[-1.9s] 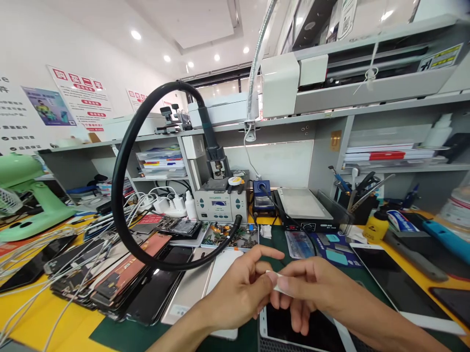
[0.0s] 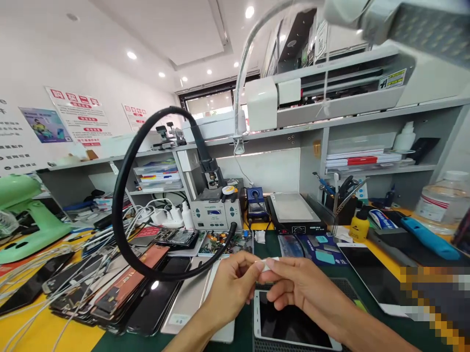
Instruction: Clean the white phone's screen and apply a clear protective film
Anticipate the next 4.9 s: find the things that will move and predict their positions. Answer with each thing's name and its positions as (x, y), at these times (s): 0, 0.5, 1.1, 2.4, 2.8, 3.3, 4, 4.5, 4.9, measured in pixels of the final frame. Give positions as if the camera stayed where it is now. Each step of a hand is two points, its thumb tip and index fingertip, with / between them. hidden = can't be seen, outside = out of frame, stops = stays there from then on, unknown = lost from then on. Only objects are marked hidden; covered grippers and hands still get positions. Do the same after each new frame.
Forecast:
small folded white cleaning wipe: (267, 264) (265, 265) (263, 268) (259, 268) (261, 270) (337, 300) (329, 333) (331, 332) (326, 314)
left hand: (266, 260)/(264, 271) (264, 267)/(266, 273) (264, 269)/(260, 276) (261, 271)/(261, 263) (262, 274)/(264, 286) (255, 278)/(257, 285) (255, 344)/(269, 303) (255, 339)/(270, 305) (254, 340)/(270, 306)
right hand: (265, 256)/(262, 272) (266, 263)/(259, 267) (262, 262)/(256, 273) (260, 262)/(253, 275) (263, 266)/(257, 278) (354, 318)/(331, 297) outside/(318, 326) outside/(322, 324) outside/(317, 307)

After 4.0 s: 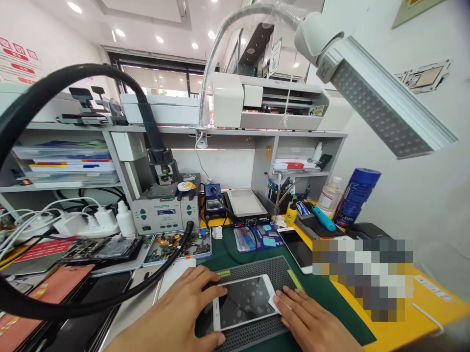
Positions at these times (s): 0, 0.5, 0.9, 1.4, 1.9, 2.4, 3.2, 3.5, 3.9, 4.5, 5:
small folded white cleaning wipe: (274, 302) (275, 300) (271, 287) (264, 275) (253, 276) (227, 281) (213, 295) (213, 301) (212, 319) (223, 321) (260, 307)
left hand: (217, 340)/(229, 295) (217, 335)/(230, 297) (216, 336)/(229, 298) (215, 338)/(228, 296) (216, 339)/(223, 283) (214, 341)/(221, 284) (213, 340)/(215, 293) (211, 341)/(211, 302) (209, 341)/(214, 298) (207, 340)/(214, 302) (207, 338)/(213, 305)
right hand: (290, 325)/(267, 300) (294, 323)/(269, 297) (296, 311)/(265, 284) (290, 296)/(261, 275) (280, 294)/(250, 276) (239, 303)/(224, 282) (219, 325)/(211, 294) (219, 336)/(212, 303) outside/(211, 325) (224, 343)/(220, 323) (263, 350)/(259, 312)

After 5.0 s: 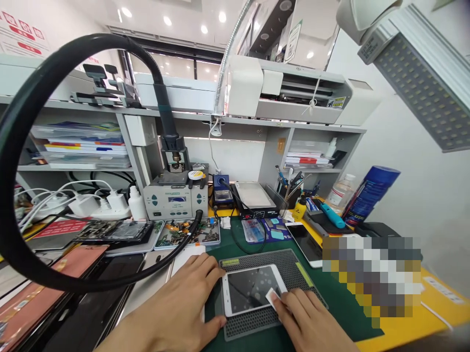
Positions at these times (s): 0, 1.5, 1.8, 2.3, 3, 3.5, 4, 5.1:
small folded white cleaning wipe: (271, 295) (279, 283) (284, 291) (256, 300) (239, 303) (278, 292) (284, 289) (282, 287)
right hand: (275, 335)/(269, 300) (300, 308)/(279, 283) (296, 318)/(283, 294) (260, 327)/(253, 302) (238, 319)/(237, 305) (293, 313)/(279, 293) (292, 311)/(283, 294) (295, 311)/(276, 293)

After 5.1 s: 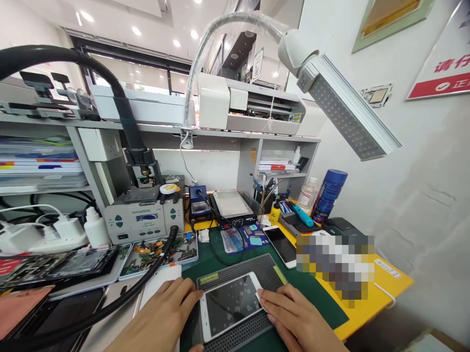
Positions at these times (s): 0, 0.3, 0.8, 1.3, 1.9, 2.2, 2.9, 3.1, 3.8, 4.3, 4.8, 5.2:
small folded white cleaning wipe: (260, 294) (260, 295) (261, 292) (255, 285) (257, 288) (252, 277) (257, 281) (254, 279) (234, 279) (204, 293) (209, 298) (245, 281)
left hand: (195, 343)/(204, 305) (198, 344)/(207, 301) (202, 343)/(207, 303) (202, 343)/(205, 306) (206, 343)/(208, 306) (207, 341)/(206, 305) (205, 343)/(206, 306) stops
right hand: (273, 317)/(255, 302) (271, 317)/(256, 299) (271, 323)/(257, 305) (276, 304)/(249, 291) (271, 307)/(252, 289) (265, 289)/(249, 278) (265, 303)/(251, 286) (261, 295)/(249, 280) (243, 290)/(229, 278) (216, 316)/(198, 306) (216, 321)/(203, 306) (257, 295)/(242, 282)

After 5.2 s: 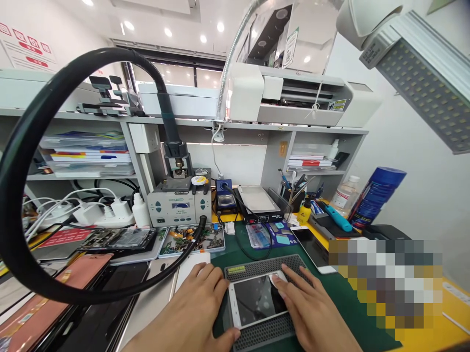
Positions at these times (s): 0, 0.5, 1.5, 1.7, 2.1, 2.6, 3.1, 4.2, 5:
small folded white cleaning wipe: (273, 279) (279, 284) (236, 298) (248, 296) (281, 289) (267, 294) (238, 300) (284, 294) (243, 306)
right hand: (287, 296)/(270, 279) (291, 301)/(276, 284) (243, 314)/(230, 311) (259, 313)/(246, 302) (295, 305)/(281, 289) (276, 317)/(265, 294) (245, 317)/(234, 313) (296, 312)/(282, 287) (257, 318)/(240, 312)

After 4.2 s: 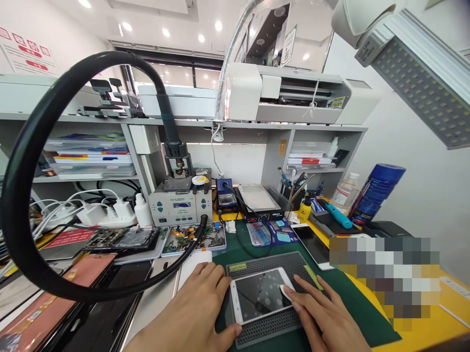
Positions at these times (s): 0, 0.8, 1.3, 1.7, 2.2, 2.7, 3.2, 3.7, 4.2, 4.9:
small folded white cleaning wipe: (285, 290) (244, 302) (238, 308) (259, 304) (288, 299) (252, 307) (239, 314) (253, 312) (294, 301) (284, 274)
right hand: (297, 308)/(283, 283) (259, 313)/(242, 308) (242, 322)/(234, 321) (273, 318)/(260, 308) (303, 315)/(289, 298) (267, 321)/(251, 311) (246, 326)/(235, 322) (263, 332)/(252, 319) (307, 322)/(291, 297) (294, 285)/(281, 272)

